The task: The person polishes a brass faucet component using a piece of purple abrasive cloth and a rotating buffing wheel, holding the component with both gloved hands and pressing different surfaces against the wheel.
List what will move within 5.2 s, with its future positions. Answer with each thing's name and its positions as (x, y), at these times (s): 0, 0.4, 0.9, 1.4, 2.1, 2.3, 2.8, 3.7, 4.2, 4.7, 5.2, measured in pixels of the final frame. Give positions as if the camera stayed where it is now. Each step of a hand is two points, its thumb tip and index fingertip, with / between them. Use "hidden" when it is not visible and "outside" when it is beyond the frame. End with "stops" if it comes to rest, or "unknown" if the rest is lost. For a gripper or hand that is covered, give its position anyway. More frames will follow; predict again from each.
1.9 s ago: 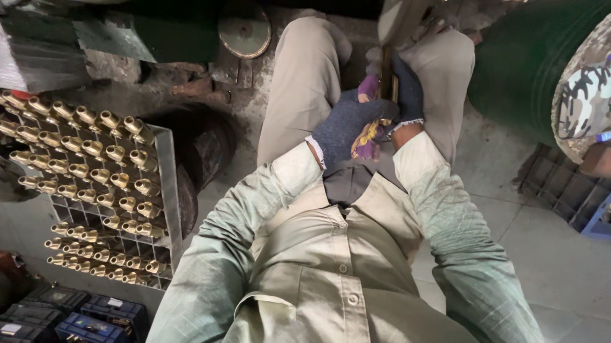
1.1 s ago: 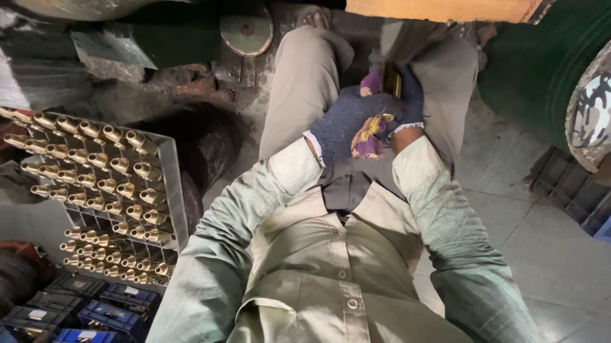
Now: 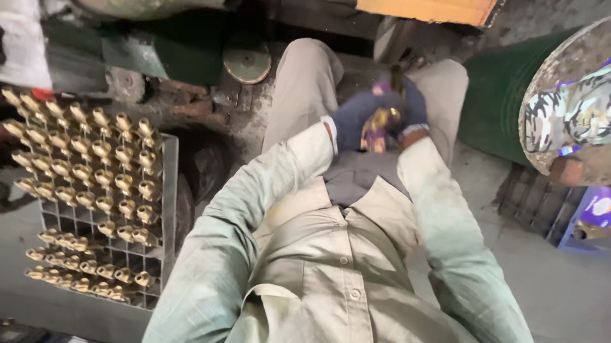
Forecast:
brass faucet component: (395, 95) (392, 186) (368, 186) (373, 184) (369, 171) (383, 160) (372, 186) (389, 90) (395, 87) stops
purple and yellow cloth: (378, 122) (356, 210) (340, 216) (343, 215) (341, 204) (354, 204) (341, 177) (376, 104) (385, 103) (386, 104) (388, 106)
left hand: (399, 108)/(402, 113) (369, 247)/(388, 211) (356, 251)/(372, 207) (361, 249)/(373, 202) (364, 236)/(376, 188) (361, 224)/(370, 182) (356, 165)/(369, 137) (378, 76)/(384, 71) (386, 83)/(395, 74) (389, 81)/(402, 69) (394, 85)/(402, 70)
right hand: (382, 84)/(382, 76) (397, 161)/(394, 148) (356, 167)/(363, 151) (367, 162)/(369, 160) (385, 162)/(382, 137) (361, 211)/(368, 167) (356, 224)/(375, 179) (390, 110)/(394, 114) (384, 102)/(389, 106) (378, 99)/(378, 95) (383, 95)/(379, 93)

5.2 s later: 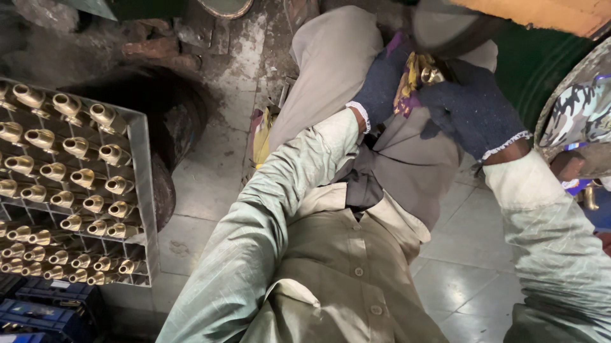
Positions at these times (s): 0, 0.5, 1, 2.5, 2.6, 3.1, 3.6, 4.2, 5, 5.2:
brass faucet component: (432, 71) (430, 70) (426, 62) (400, 204) (400, 179) (407, 56) (410, 48) (413, 54) (416, 54) (415, 49)
purple and yellow cloth: (408, 80) (404, 79) (402, 72) (374, 187) (375, 165) (388, 52) (390, 24) (392, 23) (395, 26) (395, 21)
left hand: (420, 56)/(432, 36) (419, 55)/(435, 34) (421, 42)/(429, 31) (388, 168)/(404, 138) (387, 142)/(401, 122) (395, 24)/outside (403, 0)/outside (410, 7)/outside (411, 14)/(427, 3) (424, 17)/outside
right hand: (424, 92)/(416, 83) (424, 91)/(420, 91) (424, 96)/(420, 101) (371, 243)/(409, 196) (373, 223)/(403, 176) (400, 95)/(396, 97) (400, 91)/(397, 79) (400, 88)/(395, 77) (405, 93)/(398, 78) (405, 84)/(399, 70)

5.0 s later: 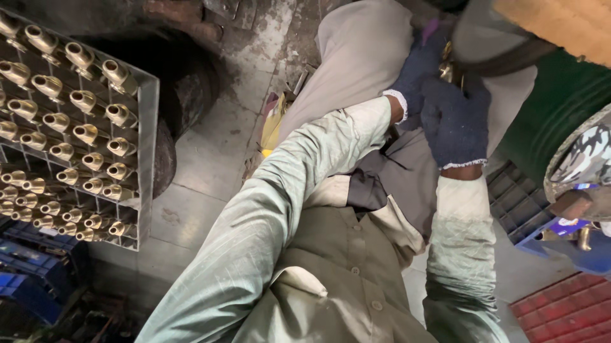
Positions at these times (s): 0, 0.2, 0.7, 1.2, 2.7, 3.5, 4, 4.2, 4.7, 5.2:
brass faucet component: (449, 65) (449, 60) (410, 216) (408, 231) (442, 77) (431, 74) (402, 216) (400, 220) (397, 224) (406, 221)
purple and yellow cloth: (432, 31) (434, 26) (387, 201) (390, 217) (422, 38) (411, 56) (371, 198) (366, 200) (363, 206) (370, 216)
left hand: (451, 21)/(470, 12) (466, 28)/outside (406, 185)/(432, 163) (417, 206)/(442, 180) (458, 59)/(456, 19) (432, 71)/(435, 26) (390, 176)/(411, 148) (382, 178)/(404, 149) (376, 185)/(401, 155) (389, 203)/(417, 175)
right hand: (431, 103)/(426, 86) (433, 94)/(429, 79) (375, 242)/(420, 202) (365, 256)/(427, 220) (417, 109)/(426, 96) (415, 119)/(422, 101) (373, 258)/(411, 203) (372, 264)/(405, 212) (370, 265)/(407, 211) (381, 245)/(415, 203)

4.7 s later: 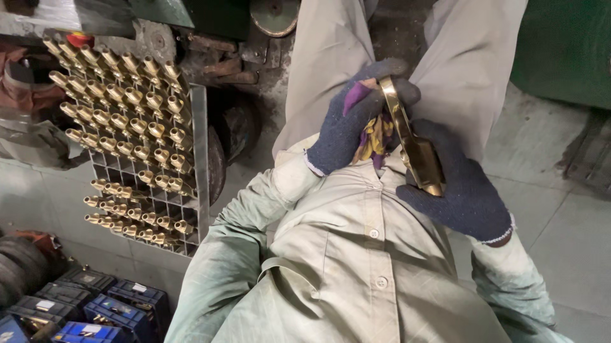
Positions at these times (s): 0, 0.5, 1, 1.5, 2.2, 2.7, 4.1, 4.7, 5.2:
brass faucet component: (411, 137) (423, 136) (428, 133) (425, 46) (426, 30) (425, 132) (427, 137) (505, 87) (423, 108)
purple and yellow cloth: (372, 129) (380, 133) (389, 137) (401, 50) (396, 45) (371, 121) (360, 133) (362, 128) (393, 99)
left hand: (376, 98)/(394, 68) (390, 108)/(411, 75) (403, 119)/(425, 86) (420, 29)/(431, 17) (417, 12)/(427, 0) (390, 100)/(401, 78) (375, 106)/(387, 95) (388, 119)/(395, 103) (408, 65)/(433, 51)
right hand: (398, 192)/(419, 124) (412, 181)/(433, 125) (407, 162)/(439, 119) (394, 86)/(422, 40) (419, 82)/(411, 53) (419, 178)/(432, 115) (421, 172)/(431, 115) (449, 115)/(453, 97) (413, 154)/(410, 151)

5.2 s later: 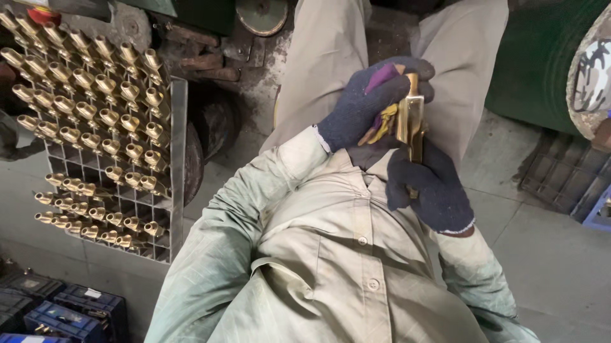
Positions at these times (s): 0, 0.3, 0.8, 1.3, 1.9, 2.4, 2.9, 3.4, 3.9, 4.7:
brass faucet component: (411, 124) (415, 122) (411, 103) (421, 33) (425, 26) (415, 123) (415, 129) (419, 134) (418, 144) (419, 144)
purple and yellow cloth: (384, 112) (384, 107) (386, 98) (405, 48) (403, 48) (373, 117) (300, 78) (294, 62) (364, 105) (357, 120)
left hand: (401, 82)/(423, 71) (400, 67)/(423, 54) (388, 54)/(403, 50) (422, 27)/(423, 11) (416, 11)/(422, 15) (380, 84)/(394, 63) (317, 87)/(298, 50) (311, 71)/(308, 46) (388, 110)/(398, 89) (370, 113)/(382, 97)
right hand: (399, 166)/(395, 163) (388, 181)/(421, 126) (400, 135)/(421, 121) (415, 43)/(431, 51) (422, 29)/(437, 48) (417, 155)/(437, 124) (425, 159)/(443, 136) (430, 164)/(447, 138) (426, 171)/(443, 143) (432, 170)/(442, 137)

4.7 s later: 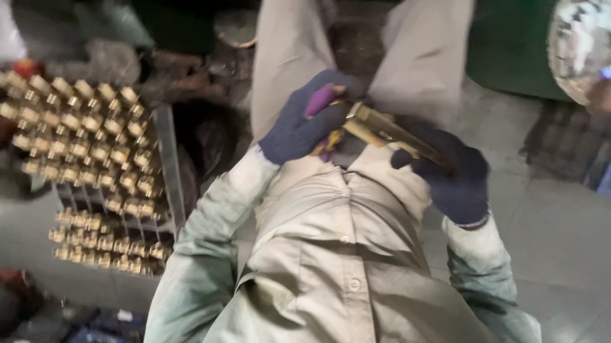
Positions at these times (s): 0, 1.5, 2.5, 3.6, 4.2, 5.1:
brass faucet component: (391, 133) (309, 91) (311, 89) (413, 97) (393, 28) (385, 18)
purple and yellow cloth: (327, 119) (267, 117) (271, 119) (349, 116) (335, 59) (339, 45)
reddish-brown polishing compound block: (600, 97) (417, 55) (467, 12) (594, 94) stops
left hand: (338, 110)/(349, 92) (267, 94)/(271, 82) (260, 84)/(267, 82) (352, 85)/(362, 79) (336, 30)/(342, 31) (337, 9)/(346, 8)
right hand: (409, 159)/(413, 123) (422, 68)/(420, 37) (474, 30)/(464, 10) (470, 114)/(481, 86) (441, 21)/(433, 17) (431, 15)/(437, 2)

